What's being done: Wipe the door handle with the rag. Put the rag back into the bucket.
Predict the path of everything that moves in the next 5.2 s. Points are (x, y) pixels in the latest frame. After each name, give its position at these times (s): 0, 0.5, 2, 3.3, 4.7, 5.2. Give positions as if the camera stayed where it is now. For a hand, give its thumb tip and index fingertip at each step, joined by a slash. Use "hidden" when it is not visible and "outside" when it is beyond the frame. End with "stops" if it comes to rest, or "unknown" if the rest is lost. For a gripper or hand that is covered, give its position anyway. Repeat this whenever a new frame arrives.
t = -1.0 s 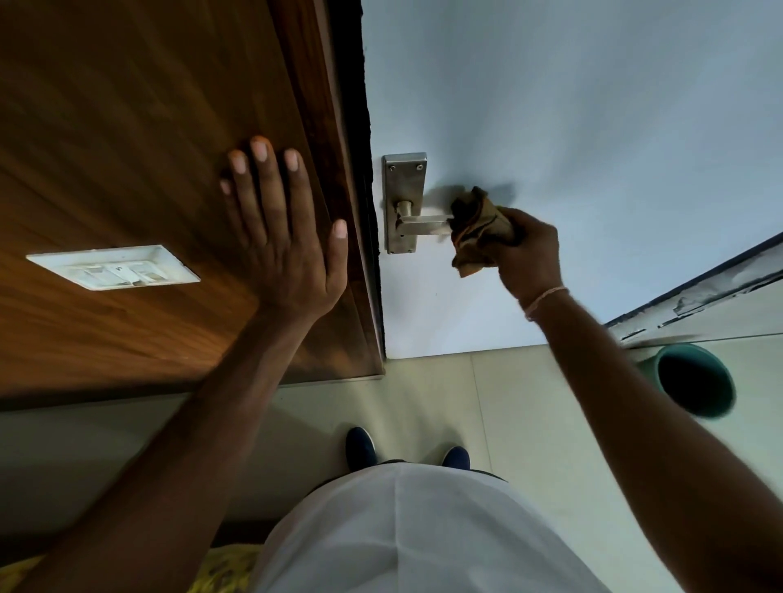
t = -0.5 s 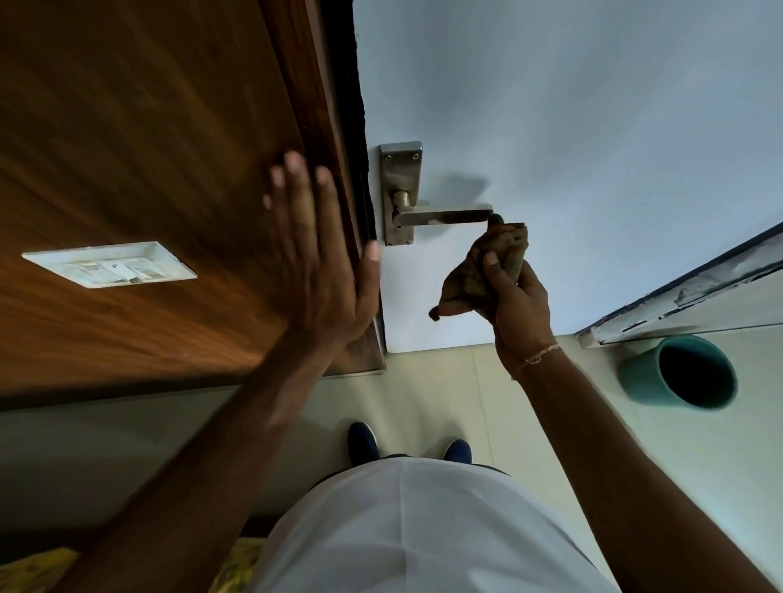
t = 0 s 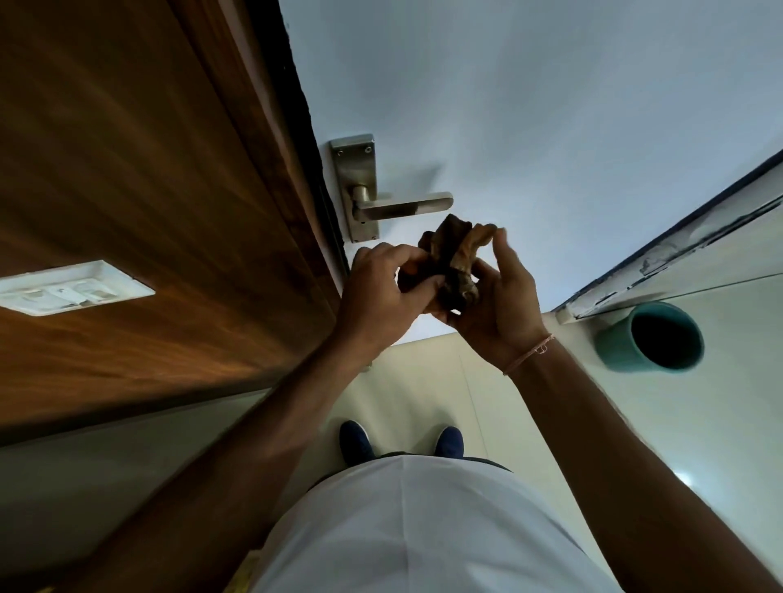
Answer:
brown rag: (451, 260) (430, 269) (397, 277) (347, 227) (685, 378) outside
left hand: (438, 276)/(430, 265) (378, 280)/(387, 293) (307, 259)/(380, 279) (315, 242)/(264, 182) (702, 348)/(682, 357) outside
right hand: (492, 231)/(446, 248) (446, 253)/(436, 273) (407, 283)/(398, 269) (345, 237)/(349, 203) (735, 355)/(675, 344) outside

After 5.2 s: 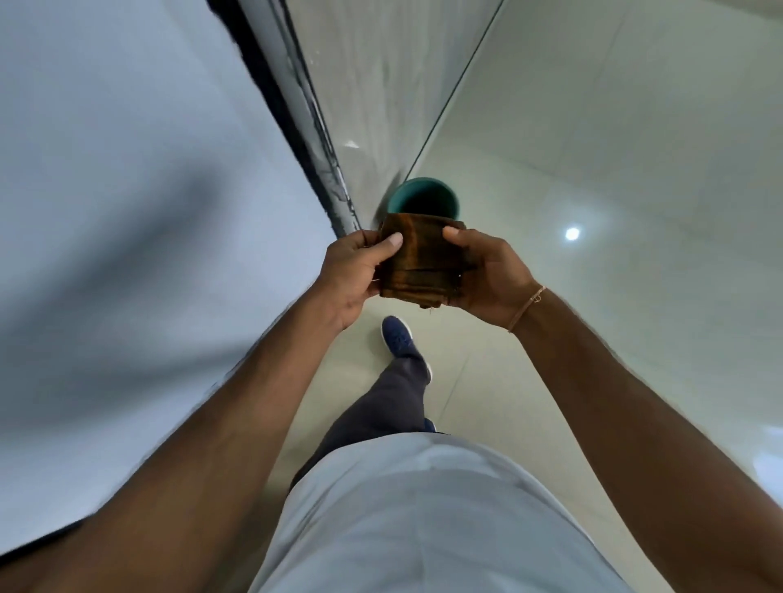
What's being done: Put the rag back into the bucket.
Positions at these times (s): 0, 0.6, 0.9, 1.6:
brown rag: (421, 259) (442, 153) (435, 193) hidden
left hand: (399, 239)/(399, 242) (419, 149)/(423, 151) (412, 195)/(405, 195) (410, 230)/(402, 219)
right hand: (445, 236)/(428, 238) (453, 155)/(454, 155) (435, 190)/(441, 187) (416, 225)/(415, 226)

